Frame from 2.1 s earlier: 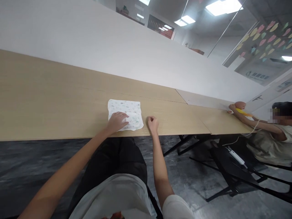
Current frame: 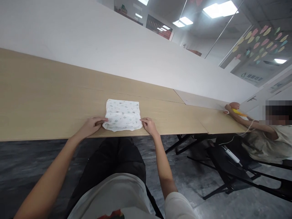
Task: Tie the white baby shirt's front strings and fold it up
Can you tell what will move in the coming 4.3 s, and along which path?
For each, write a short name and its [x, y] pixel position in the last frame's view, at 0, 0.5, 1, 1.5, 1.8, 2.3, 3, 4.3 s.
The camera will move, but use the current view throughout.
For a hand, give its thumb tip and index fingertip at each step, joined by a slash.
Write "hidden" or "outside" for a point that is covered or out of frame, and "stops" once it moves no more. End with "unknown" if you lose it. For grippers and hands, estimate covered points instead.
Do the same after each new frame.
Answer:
left hand: [104, 123]/[108, 122] [105, 126]/[107, 124] [109, 106]/[108, 105] [108, 108]/[105, 102] [108, 108]/[106, 103] [106, 109]/[107, 102] [109, 110]/[111, 106] [107, 108]/[108, 106]
right hand: [144, 122]/[139, 121] [142, 123]/[138, 123] [140, 109]/[139, 109] [139, 108]/[140, 106] [138, 110]/[139, 107] [139, 111]/[139, 105] [137, 113]/[138, 106] [141, 112]/[140, 109]

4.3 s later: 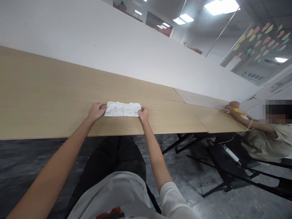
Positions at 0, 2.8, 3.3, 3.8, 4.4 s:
white patterned baby shirt: [123, 109] [120, 123] [122, 120] [123, 117] [123, 118]
left hand: [107, 107]/[108, 105] [93, 107]/[88, 106] [88, 105]/[82, 104] [104, 99]/[104, 99] [124, 106]/[125, 106]

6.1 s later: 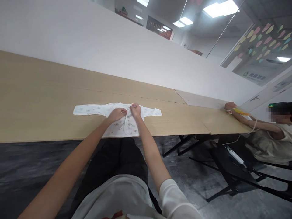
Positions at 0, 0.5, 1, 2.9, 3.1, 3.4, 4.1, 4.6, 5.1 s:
left hand: [126, 113]/[127, 113] [125, 114]/[125, 115] [126, 114]/[126, 115] [126, 121]/[126, 122] [126, 121]/[126, 122] [125, 121]/[126, 122] [126, 121]/[126, 121] [124, 120]/[127, 119] [123, 109]/[125, 110]
right hand: [131, 108]/[131, 105] [128, 115]/[127, 116] [128, 115]/[128, 116] [128, 122]/[127, 123] [128, 123]/[127, 123] [128, 123]/[127, 123] [129, 121]/[127, 119] [132, 122]/[131, 117] [125, 108]/[126, 108]

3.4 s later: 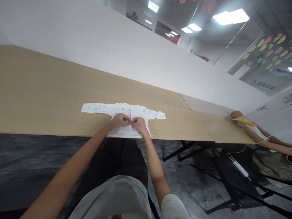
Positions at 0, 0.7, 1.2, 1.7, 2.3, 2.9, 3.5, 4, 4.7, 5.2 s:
left hand: [129, 122]/[130, 122] [130, 121]/[130, 122] [129, 120]/[131, 119] [128, 110]/[130, 110] [131, 108]/[130, 109] [130, 108]/[130, 110] [130, 108]/[131, 109] [130, 108]/[131, 108] [129, 108]/[130, 109] [127, 110]/[129, 109]
right hand: [132, 123]/[131, 123] [133, 122]/[131, 120] [136, 123]/[135, 118] [130, 108]/[131, 109] [135, 109]/[133, 107] [135, 109]/[134, 106] [134, 110]/[133, 107] [133, 110]/[134, 106] [133, 109]/[134, 107] [135, 111]/[131, 110]

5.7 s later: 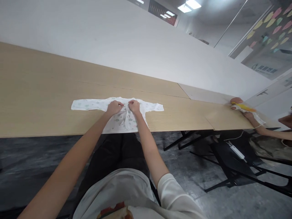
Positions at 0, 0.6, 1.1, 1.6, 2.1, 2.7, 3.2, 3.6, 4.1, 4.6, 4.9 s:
left hand: [121, 107]/[124, 106] [125, 108]/[127, 109] [127, 110]/[127, 110] [126, 108]/[126, 109] [126, 107]/[126, 109] [126, 109]/[126, 109] [125, 109]/[125, 110] [124, 109]/[126, 109] [123, 109]/[126, 108] [124, 109]/[126, 109] [125, 112]/[126, 113]
right hand: [130, 105]/[127, 104] [127, 109]/[129, 110] [130, 109]/[129, 105] [131, 109]/[128, 105] [127, 110]/[127, 106] [129, 110]/[127, 107] [130, 110]/[128, 106] [130, 109]/[128, 106] [128, 109]/[125, 109] [127, 117]/[128, 119] [131, 117]/[128, 115]

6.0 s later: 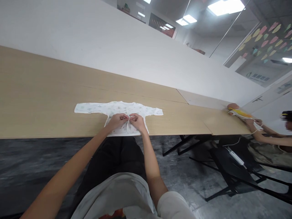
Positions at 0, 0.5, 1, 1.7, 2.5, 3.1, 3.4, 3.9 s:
white patterned baby shirt: [126, 119] [126, 119] [126, 118] [126, 119] [126, 118] [126, 103] [126, 116] [123, 113]
left hand: [129, 119]/[129, 119] [128, 121]/[128, 120] [126, 121]/[128, 119] [118, 108]/[118, 108] [111, 106]/[110, 104] [101, 98]/[96, 103] [91, 117]/[94, 118] [79, 112]/[79, 111]
right hand: [131, 120]/[129, 116] [130, 122]/[129, 117] [130, 120]/[131, 117] [136, 111]/[136, 110] [141, 106]/[142, 106] [148, 103]/[150, 107] [150, 121]/[150, 124] [163, 118]/[161, 116]

